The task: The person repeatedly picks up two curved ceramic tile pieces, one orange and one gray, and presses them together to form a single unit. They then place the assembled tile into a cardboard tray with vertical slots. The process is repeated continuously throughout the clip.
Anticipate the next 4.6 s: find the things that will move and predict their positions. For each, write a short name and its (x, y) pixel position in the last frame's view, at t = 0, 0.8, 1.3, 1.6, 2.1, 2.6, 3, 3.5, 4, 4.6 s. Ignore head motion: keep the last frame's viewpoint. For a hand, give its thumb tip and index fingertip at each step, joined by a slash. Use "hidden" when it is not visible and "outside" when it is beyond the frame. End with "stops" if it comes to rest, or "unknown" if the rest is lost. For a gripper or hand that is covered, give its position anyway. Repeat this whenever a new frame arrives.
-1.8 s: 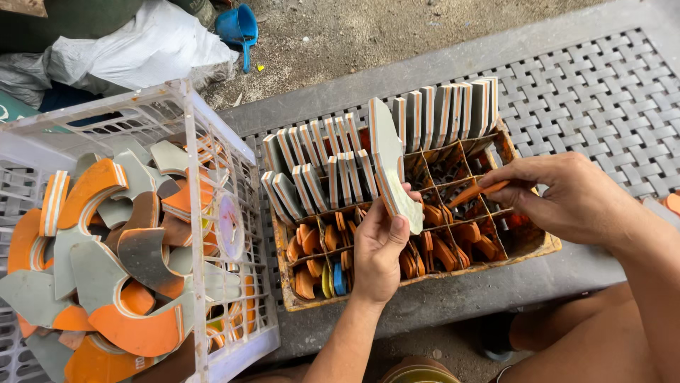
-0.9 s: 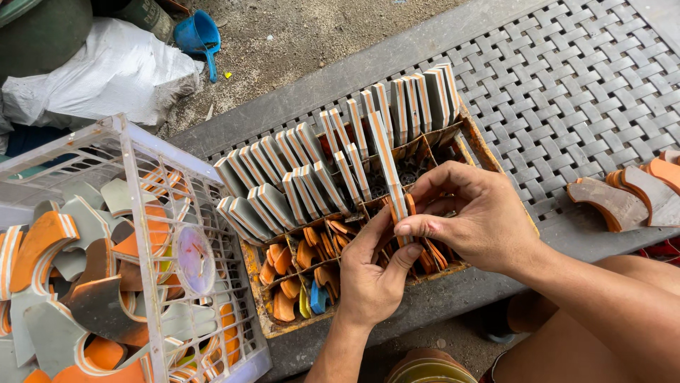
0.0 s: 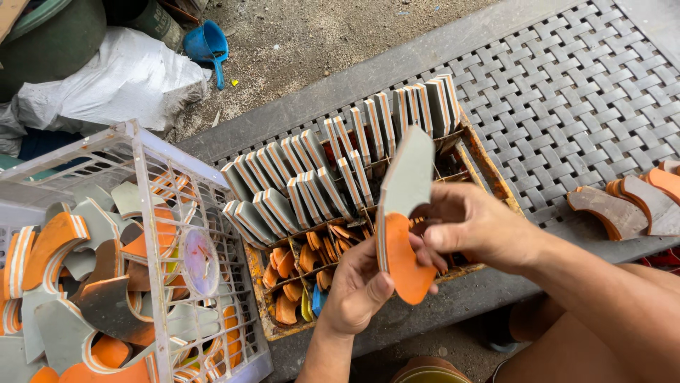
gray curved layered tile: (404, 197) (421, 184) (418, 193) (419, 193) (414, 196) (416, 189) (415, 189) (418, 187) (458, 207) (467, 240)
orange curved tile piece: (407, 259) (431, 240) (432, 244) (433, 246) (428, 246) (429, 244) (428, 245) (435, 248) (468, 264) (481, 287)
left hand: (385, 279)/(418, 244) (414, 236)/(434, 229) (416, 236)/(437, 229) (416, 237)/(435, 228) (414, 234)/(434, 229) (412, 232)/(434, 231) (410, 232)/(433, 231) (415, 233)/(436, 242) (432, 266)/(462, 269) (471, 280)/(485, 270)
right hand: (427, 238)/(396, 216) (417, 212)/(425, 202) (415, 216)/(426, 209) (419, 220)/(427, 206) (413, 217)/(433, 209) (411, 208)/(440, 203) (413, 208)/(441, 203) (411, 210)/(441, 209) (496, 145)/(430, 201) (499, 177)/(472, 244)

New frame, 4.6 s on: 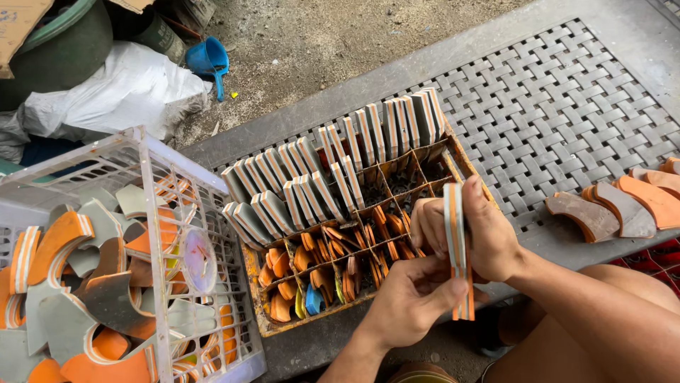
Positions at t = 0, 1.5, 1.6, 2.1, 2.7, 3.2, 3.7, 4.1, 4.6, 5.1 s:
gray curved layered tile: (457, 243) (408, 200) (409, 202) (445, 277) (440, 307) (101, 222) (117, 184) stops
orange curved tile piece: (470, 287) (422, 250) (424, 252) (453, 293) (450, 319) (113, 267) (147, 192) stops
gray curved layered tile: (354, 182) (354, 182) (354, 182) (354, 182) (354, 182) (354, 182) (354, 182) (354, 182) (356, 176) (382, 139)
left hand: (460, 281)/(474, 274) (432, 278)/(426, 257) (432, 279)/(425, 260) (455, 301)/(459, 302) (410, 255)/(442, 312) (136, 280)/(75, 272) (288, 248)/(282, 238) (342, 234)/(340, 236) (340, 237)/(338, 249) (334, 236)/(334, 239)
right hand: (486, 184)/(462, 247) (411, 230)/(430, 212) (410, 231)/(432, 215) (448, 229)/(449, 236) (409, 259)/(432, 264) (412, 216)/(418, 196) (448, 179)/(453, 169) (426, 204)/(422, 187) (353, 179)/(355, 151) (389, 103)/(396, 87)

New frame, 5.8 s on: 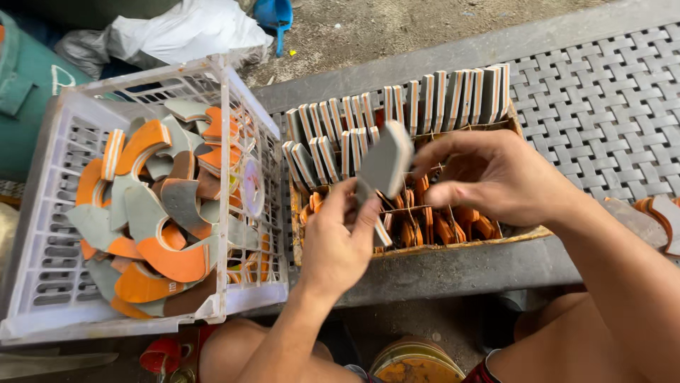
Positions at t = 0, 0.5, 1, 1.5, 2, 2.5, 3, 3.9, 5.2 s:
gray curved layered tile: (382, 176) (362, 177) (354, 188) (369, 195) (400, 220) (415, 193) (430, 203) (426, 187) (409, 186)
orange curved tile piece: hidden hidden (427, 175) (467, 205) (410, 207) (391, 204) (377, 198) (395, 214) (396, 212)
left hand: (376, 202)/(365, 185) (367, 189)/(377, 182) (360, 199)/(374, 189) (375, 209)/(388, 206) (404, 230)/(408, 218) (374, 216)/(379, 202) (386, 224)/(377, 196) (401, 235)/(391, 212) (398, 234)/(399, 218)
right hand: (422, 197)/(421, 173) (427, 200)/(423, 181) (436, 183)/(434, 157) (454, 155)/(450, 157) (421, 192)/(419, 176) (411, 221)/(399, 200) (409, 223)/(403, 204) (407, 212)/(403, 200) (400, 213)/(395, 207)

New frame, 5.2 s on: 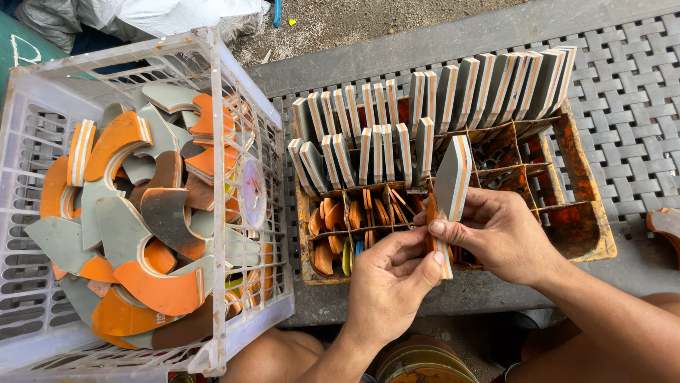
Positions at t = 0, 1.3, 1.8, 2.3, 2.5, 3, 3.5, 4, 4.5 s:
gray curved layered tile: (450, 197) (432, 197) (440, 205) (387, 191) (379, 193) (403, 196) (417, 205) stops
orange curved tile piece: (432, 226) (420, 230) (430, 246) (396, 227) (389, 226) (401, 242) (418, 259) (420, 253) (425, 256)
orange curved tile piece: hidden hidden hidden hidden hidden hidden (471, 237) (444, 238) (439, 241)
left hand: (439, 256)/(436, 234) (422, 250)/(423, 226) (450, 271)/(444, 246) (402, 227)/(401, 217) (395, 226)/(392, 215) (400, 232)/(406, 222) (417, 241)/(423, 231) (422, 244)/(421, 232) (426, 245)/(425, 234)
right hand: (437, 227)/(428, 218) (440, 218)/(437, 208) (457, 213)/(444, 208) (506, 173)/(508, 161) (475, 197)/(472, 183) (499, 190)/(463, 186) (475, 196)/(483, 182) (448, 226)/(442, 198) (443, 227)/(437, 200)

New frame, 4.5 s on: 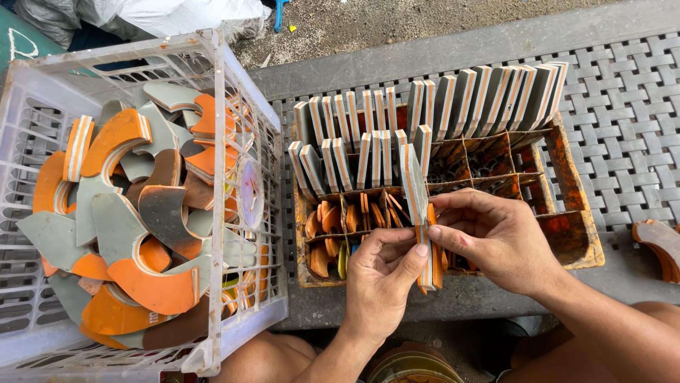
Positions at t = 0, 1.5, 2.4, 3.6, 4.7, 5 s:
gray curved layered tile: (419, 211) (424, 216) (476, 262) (409, 222) (410, 242) (403, 231)
orange curved tile piece: (421, 261) (423, 250) (447, 277) (412, 266) (409, 282) (408, 280)
orange curved tile piece: (435, 247) (435, 263) (456, 301) (432, 268) (424, 279) (423, 273)
left hand: (422, 250)/(421, 239) (429, 261)/(429, 247) (449, 300)/(459, 266) (435, 270)/(452, 261) (383, 235)/(435, 264) (395, 241)/(438, 252)
right hand: (439, 233)/(434, 206) (438, 250)/(428, 223) (487, 278)/(454, 254) (505, 205)/(484, 172) (422, 267)/(395, 224) (428, 295)/(404, 211)

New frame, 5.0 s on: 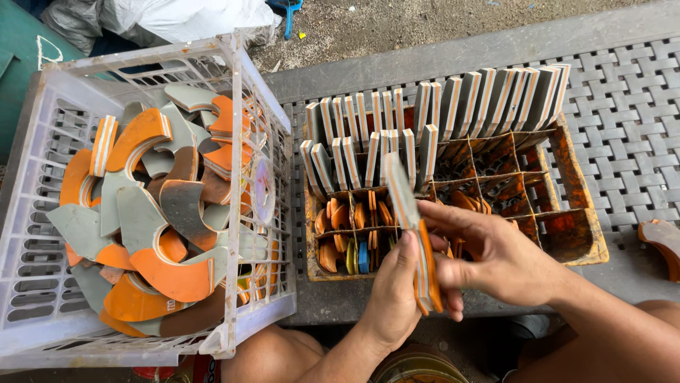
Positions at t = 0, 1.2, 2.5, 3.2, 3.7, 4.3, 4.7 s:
gray curved layered tile: (410, 229) (444, 211) (122, 215) (105, 268) stops
orange curved tile piece: (414, 277) (433, 262) (80, 236) (74, 277) stops
orange curved tile piece: (430, 268) (461, 262) hidden (82, 259) stops
gray curved layered tile: (428, 153) (428, 153) (428, 153) (428, 153) (428, 153) (427, 149) (471, 132)
left hand: (403, 235)/(444, 247) (473, 301)/(454, 266) (438, 269)/(415, 245) (446, 278)/(420, 256) (448, 281)/(422, 258) (445, 281)/(421, 262) (453, 251)/(413, 205)
right hand: (435, 285)/(412, 206) (461, 244)/(468, 216) (450, 178)/(424, 139) (515, 250)/(511, 216) (500, 230)/(503, 207) (433, 127)/(430, 117) (504, 103)/(529, 102)

